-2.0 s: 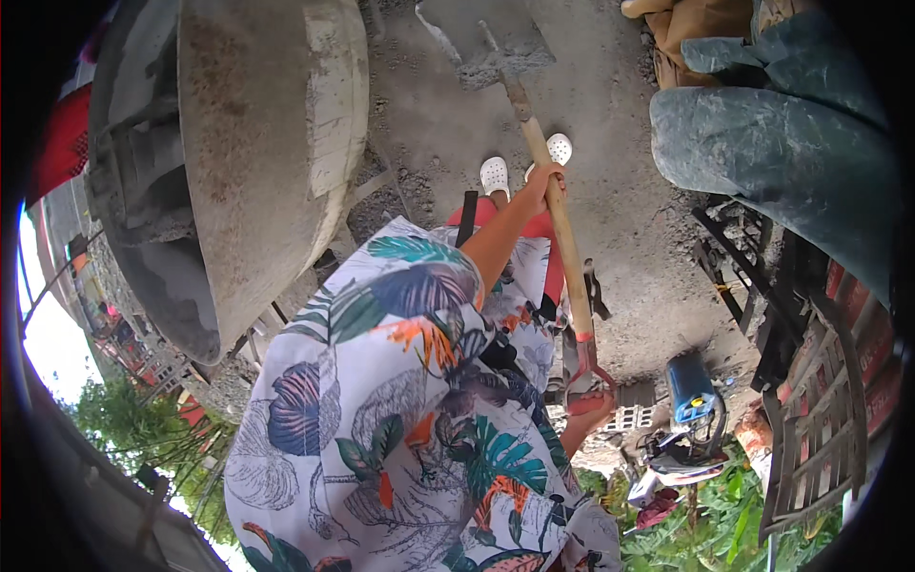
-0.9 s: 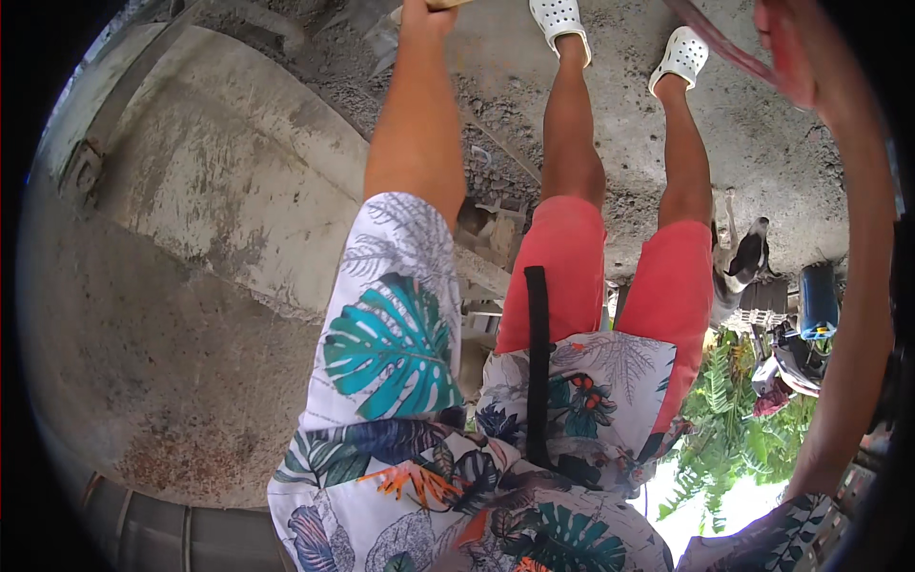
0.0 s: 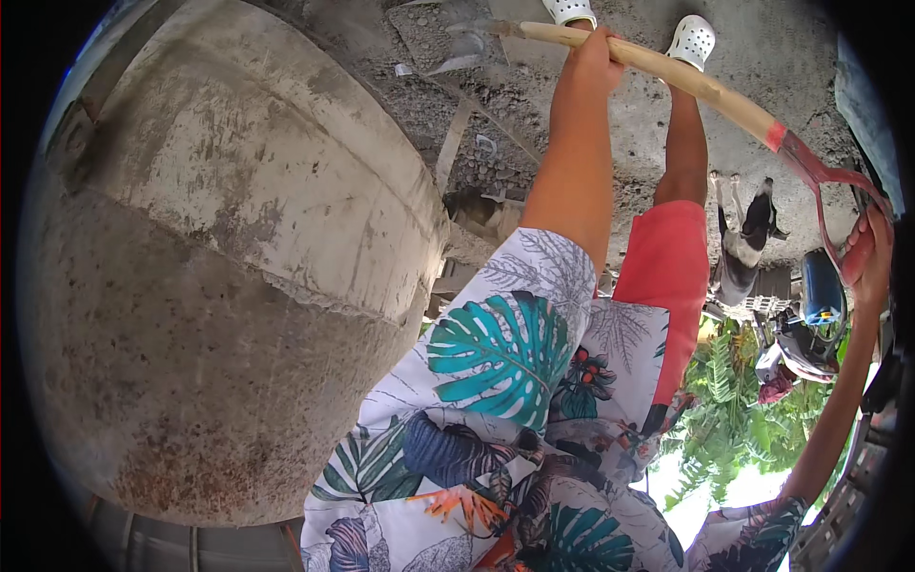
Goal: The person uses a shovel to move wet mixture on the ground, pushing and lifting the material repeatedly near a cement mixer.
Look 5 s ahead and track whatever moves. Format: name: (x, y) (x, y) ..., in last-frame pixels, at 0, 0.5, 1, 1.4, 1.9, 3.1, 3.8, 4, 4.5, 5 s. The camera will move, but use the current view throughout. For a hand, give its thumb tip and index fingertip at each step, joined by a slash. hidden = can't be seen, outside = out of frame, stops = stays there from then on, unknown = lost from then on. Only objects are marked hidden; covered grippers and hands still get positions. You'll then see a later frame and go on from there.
shovel with wooden shaft and red D-grip: (650, 61) (642, 41) (680, 72) (663, 54) (675, 11) (642, 91) (522, 10) (559, 16) (625, 34) outside
left hand: (606, 33)/(602, 33) (557, 8)/(563, 9) (614, 26)/(609, 26) (567, 8)/(571, 11) outside (582, 29)/(578, 33) (554, 3)/(551, 13) (591, 15)/(589, 23) (672, 40)/(671, 48) outside
right hand: (870, 210)/(866, 213) (865, 158)/(862, 169) (881, 239)/(880, 226) (870, 175)/(866, 169) unknown

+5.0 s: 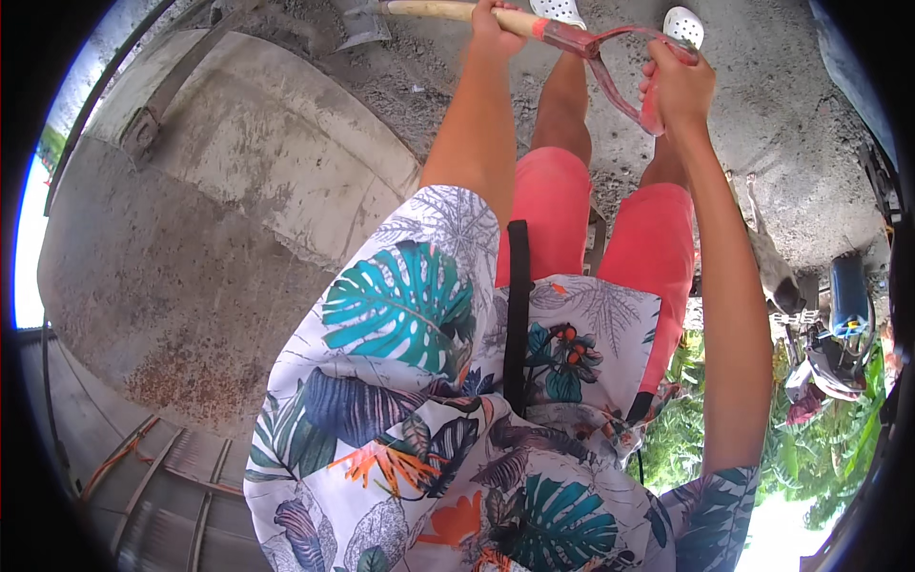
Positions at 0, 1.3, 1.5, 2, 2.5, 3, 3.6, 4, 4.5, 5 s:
shovel with wooden shaft and red D-grip: (465, 11) (603, 34) (611, 56) (521, 82) (426, 122) (444, 87) (473, 98) (427, 81) (456, 85) (570, 82)
left hand: outside/(498, 2) (639, 30)/(639, 38) (657, 54)/(657, 61) (545, 74)/(543, 83) (423, 130)/(452, 127) (463, 97)/(471, 106) (500, 142)/(501, 155) (444, 96)/(452, 107) (464, 87)/(485, 92) (572, 71)/(570, 81)
right hand: (657, 48)/(658, 54) (800, 124)/(796, 135) (810, 153)/(804, 162) (701, 180)/(705, 181) (454, 236)/(473, 216) (490, 122)/(503, 133) (521, 225)/(528, 200) (459, 116)/(479, 119) (555, 144)/(562, 149) (753, 202)/(754, 203)

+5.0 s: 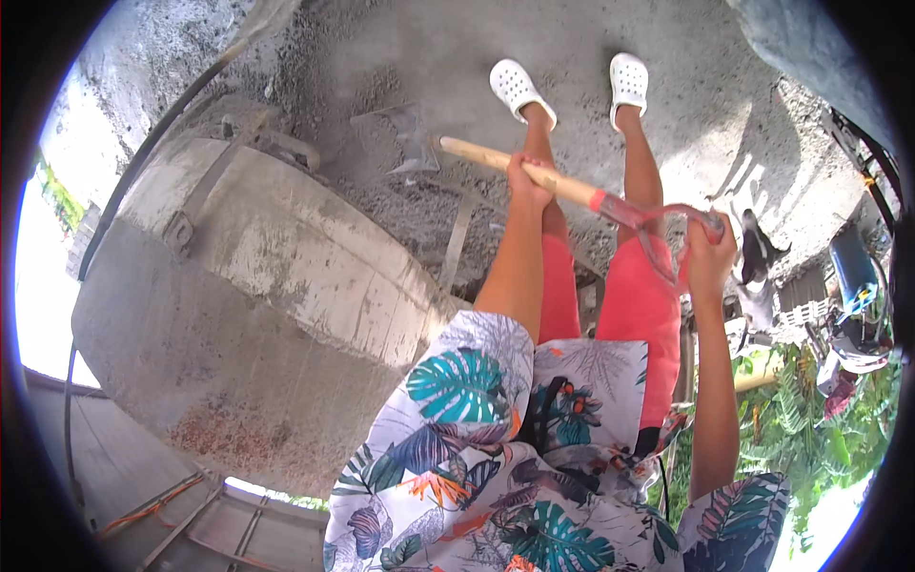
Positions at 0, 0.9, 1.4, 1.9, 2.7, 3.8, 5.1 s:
shovel with wooden shaft and red D-grip: (518, 167) outside (223, 564) (181, 478) (360, 203) (72, 250) (108, 203)
left hand: (524, 153)/(524, 163) (668, 154)/(650, 161) outside outside (301, 239)/(340, 236) (252, 111)/(256, 117) (227, 147)/(229, 138)
right hand: (692, 223)/(695, 224) (749, 364)/(735, 363) unknown

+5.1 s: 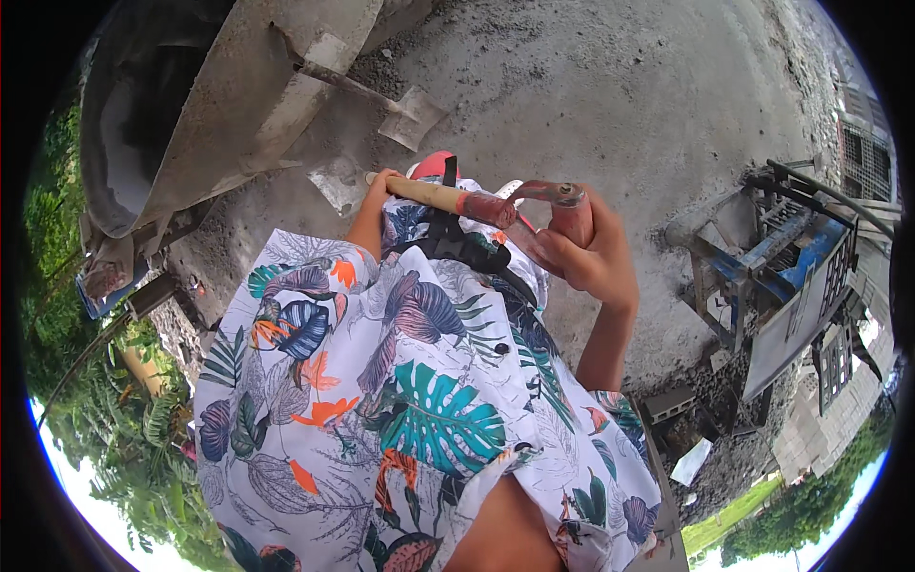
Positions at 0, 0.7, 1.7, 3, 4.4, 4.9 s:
shovel with wooden shaft and red D-grip: (429, 194) (476, 109) (504, 126) (418, 101) (403, 119) (459, 136)
left hand: (396, 178)/(401, 182) (439, 139)/(446, 140) (463, 142)/(467, 144) (389, 111)/(391, 116) (381, 130)/(381, 134) (439, 132)/(439, 137)
right hand: (547, 241)/(555, 205) (596, 27)/outside (679, 49)/(665, 28) (514, 52)/(519, 43) (500, 76)/(506, 71) (597, 122)/(599, 121)

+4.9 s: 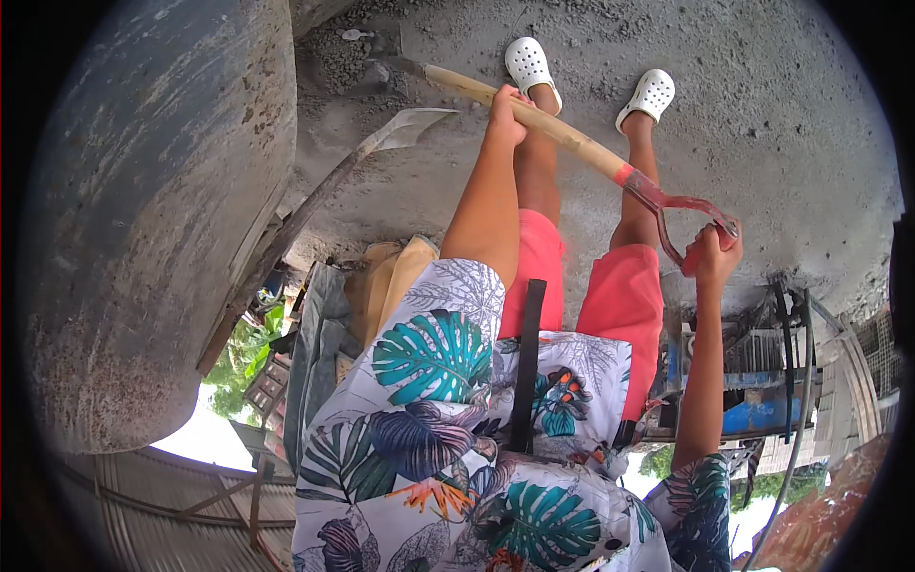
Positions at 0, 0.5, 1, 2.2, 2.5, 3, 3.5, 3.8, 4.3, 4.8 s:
shovel with wooden shaft and red D-grip: (543, 124) (623, 159) (652, 163) hidden hidden (774, 489) outside (625, 507) (534, 420) outside
left hand: (515, 86)/(513, 91) (644, 155)/(641, 159) (681, 206)/(670, 200) unknown
right hand: (712, 224)/(715, 220) (745, 344)/(746, 342) (666, 409)/(664, 404) (827, 486)/(828, 474) (726, 421)/(726, 411) outside outside outside outside outside

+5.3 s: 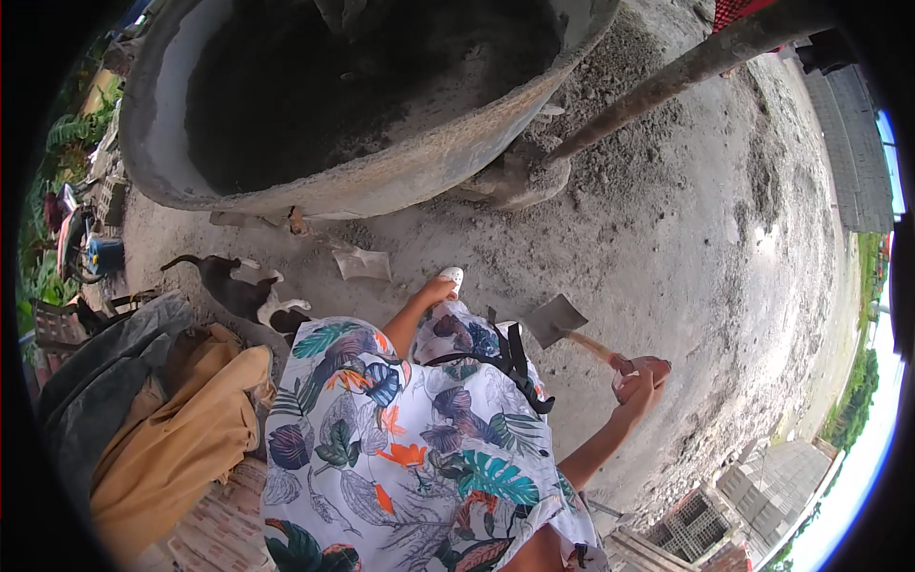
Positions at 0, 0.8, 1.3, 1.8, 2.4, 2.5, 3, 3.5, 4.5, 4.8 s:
shovel with wooden shaft and red D-grip: (592, 347) (597, 359) (611, 357) (595, 320) (624, 364) (633, 367) (709, 369) (742, 339) (799, 312) (803, 298)
left hand: (458, 284)/(456, 287) (401, 274)/(396, 273) (437, 302)/(439, 302) (556, 294)/(560, 308) (570, 297)/(568, 307) (578, 315)/(574, 320) (672, 342)/(666, 346) (696, 298)/(695, 300) (773, 293)/(772, 295) (787, 294)/(785, 294)
right hand: (647, 370)/(652, 367) (687, 391)/(678, 392) (682, 387)/(681, 387) (609, 319)/(601, 318) (701, 447)/(695, 434) (710, 451)/(701, 438) (755, 402)/(749, 395) (791, 393)/(788, 385) (830, 344)/(825, 338) (821, 323)/(818, 319)

